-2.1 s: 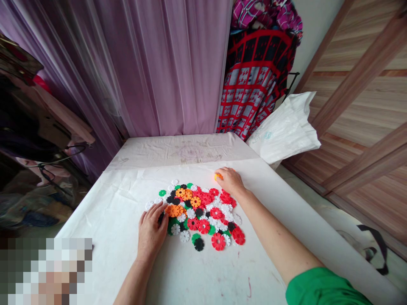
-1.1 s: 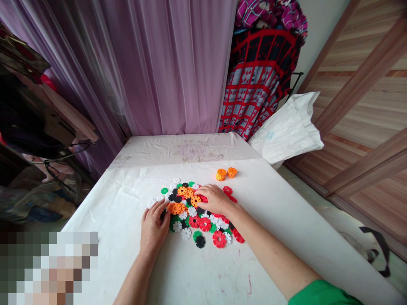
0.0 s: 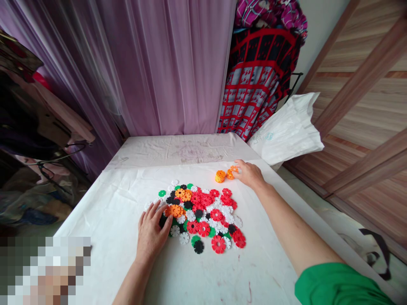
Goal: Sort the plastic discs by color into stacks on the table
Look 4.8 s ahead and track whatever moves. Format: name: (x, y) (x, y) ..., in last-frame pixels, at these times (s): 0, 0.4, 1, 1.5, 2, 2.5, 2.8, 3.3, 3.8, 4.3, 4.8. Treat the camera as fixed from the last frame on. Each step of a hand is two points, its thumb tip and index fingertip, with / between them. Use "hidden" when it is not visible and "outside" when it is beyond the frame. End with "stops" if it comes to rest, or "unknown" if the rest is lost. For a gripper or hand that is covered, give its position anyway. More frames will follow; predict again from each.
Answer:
orange plastic disc: hidden hidden hidden hidden hidden hidden hidden hidden (178, 215) (181, 213) (229, 173)
left hand: (169, 215)/(168, 206) (168, 215)/(168, 205) (168, 215)/(168, 205) (168, 215)/(167, 206) (168, 215)/(168, 206) (168, 214)/(168, 205) (168, 215)/(167, 204) (173, 218)/(178, 210) (162, 216)/(166, 212) (165, 215)/(168, 207) (167, 216)/(170, 207)
right hand: (233, 172)/(233, 163) (232, 173)/(232, 163) (231, 176)/(227, 164) (234, 175)/(227, 165) (230, 175)/(227, 165) (219, 174)/(214, 171) (184, 202)/(181, 196) (206, 210)/(203, 214) (190, 215)/(187, 216) (178, 219)/(176, 208) (226, 177)/(229, 169)

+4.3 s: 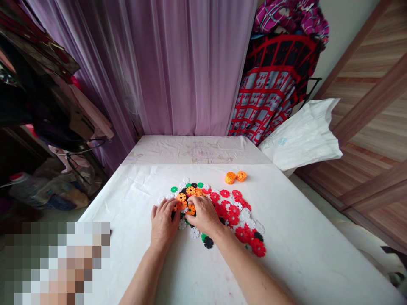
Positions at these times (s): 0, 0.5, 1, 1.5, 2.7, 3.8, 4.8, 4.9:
orange plastic disc: (191, 208) (240, 174) stops
orange plastic disc: hidden (198, 193) (198, 193) (198, 193) (213, 194) (231, 175) stops
right hand: (188, 214)/(187, 203) (236, 179)/(240, 171) (240, 173)/(243, 166) (243, 177)/(245, 170) (213, 196)/(210, 185) (230, 179)/(230, 168) (191, 195)/(186, 188) (192, 194)/(187, 186)

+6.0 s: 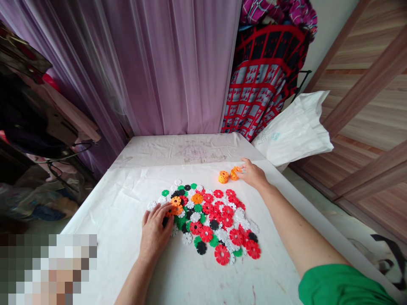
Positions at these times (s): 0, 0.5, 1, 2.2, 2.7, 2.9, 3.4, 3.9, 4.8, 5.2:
orange plastic disc: (197, 198) (197, 198) (197, 198) (236, 170) stops
orange plastic disc: hidden hidden hidden (195, 200) (195, 200) (195, 200) (196, 200) (199, 198) (223, 174) (224, 174)
left hand: (170, 216)/(173, 207) (170, 216)/(173, 207) (170, 216)/(173, 207) (170, 216)/(172, 207) (170, 216)/(172, 206) (170, 216)/(172, 206) (164, 213)/(165, 201) (160, 212)/(159, 200) (159, 213)/(161, 201) (156, 213)/(158, 200)
right hand: (237, 173)/(240, 160) (238, 174)/(238, 162) (205, 198)/(198, 196) (236, 174)/(238, 162) (237, 177)/(233, 170) (217, 190)/(212, 189) (198, 205)/(192, 199) (200, 203)/(198, 183) (227, 177)/(224, 166) (185, 202)/(179, 198)

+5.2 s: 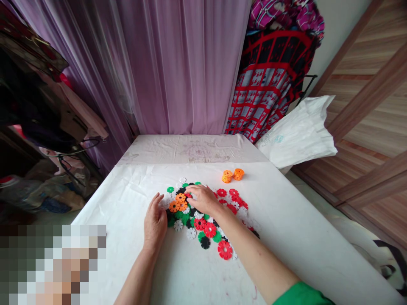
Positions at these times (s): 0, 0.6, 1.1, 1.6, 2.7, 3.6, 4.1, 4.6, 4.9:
orange plastic disc: (181, 198) (185, 197) (240, 169) stops
orange plastic disc: (182, 206) (182, 206) (182, 206) (182, 206) (210, 181) (227, 172) stops
left hand: (161, 208)/(163, 196) (162, 206)/(162, 195) (164, 206)/(163, 196) (163, 206)/(163, 196) (156, 204)/(154, 194) stops
right hand: (189, 199)/(184, 195) (188, 202)/(185, 185) (238, 172)/(243, 160) (239, 172)/(243, 162) (209, 186)/(209, 172) (226, 177)/(224, 169) (172, 215)/(169, 204) stops

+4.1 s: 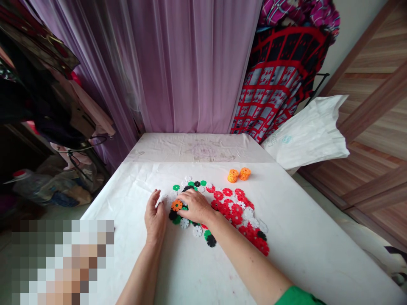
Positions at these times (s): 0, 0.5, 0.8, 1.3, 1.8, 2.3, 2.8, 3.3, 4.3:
orange plastic disc: (177, 205) (176, 205) (175, 204) (222, 171) (233, 170) (232, 172) (231, 172) (230, 172) (237, 169)
left hand: (161, 203)/(159, 192) (163, 201)/(160, 191) (163, 202)/(160, 191) (164, 201)/(161, 191) (164, 201)/(161, 191) (164, 201)/(161, 191) (216, 188)/(212, 178) (230, 182)/(225, 175) (236, 179)/(234, 171)
right hand: (178, 212)/(175, 201) (177, 211)/(175, 199) (177, 211)/(174, 200) (219, 175)/(223, 163) (234, 173)/(237, 162) (238, 172)/(241, 163) (244, 180)/(249, 168) (242, 180)/(246, 166) (246, 180)/(249, 167)

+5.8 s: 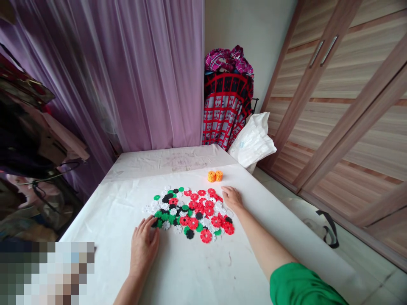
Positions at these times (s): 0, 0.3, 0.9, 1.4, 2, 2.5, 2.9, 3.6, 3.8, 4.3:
pile of mixed-color discs: (190, 213) (190, 213) (190, 213) (185, 213) (181, 207) (176, 202) stops
red plastic disc: hidden hidden hidden hidden (211, 199) (210, 198) (209, 200) (207, 202) (204, 202) (185, 215)
left hand: (155, 229)/(157, 219) (153, 229)/(153, 220) (156, 228)/(156, 219) (176, 232)/(166, 215) (183, 211)/(174, 198) (185, 220)/(170, 203) (198, 227)/(196, 210) (153, 205)/(154, 200) (150, 204)/(151, 199) (150, 205)/(151, 197)
right hand: (224, 192)/(219, 189) (221, 185)/(216, 183) (222, 188)/(218, 187) (200, 206)/(201, 196) (198, 221)/(199, 200) (185, 204)/(185, 190) (202, 202)/(200, 194) (206, 205)/(205, 199) (204, 205)/(205, 197) (188, 217)/(185, 212)

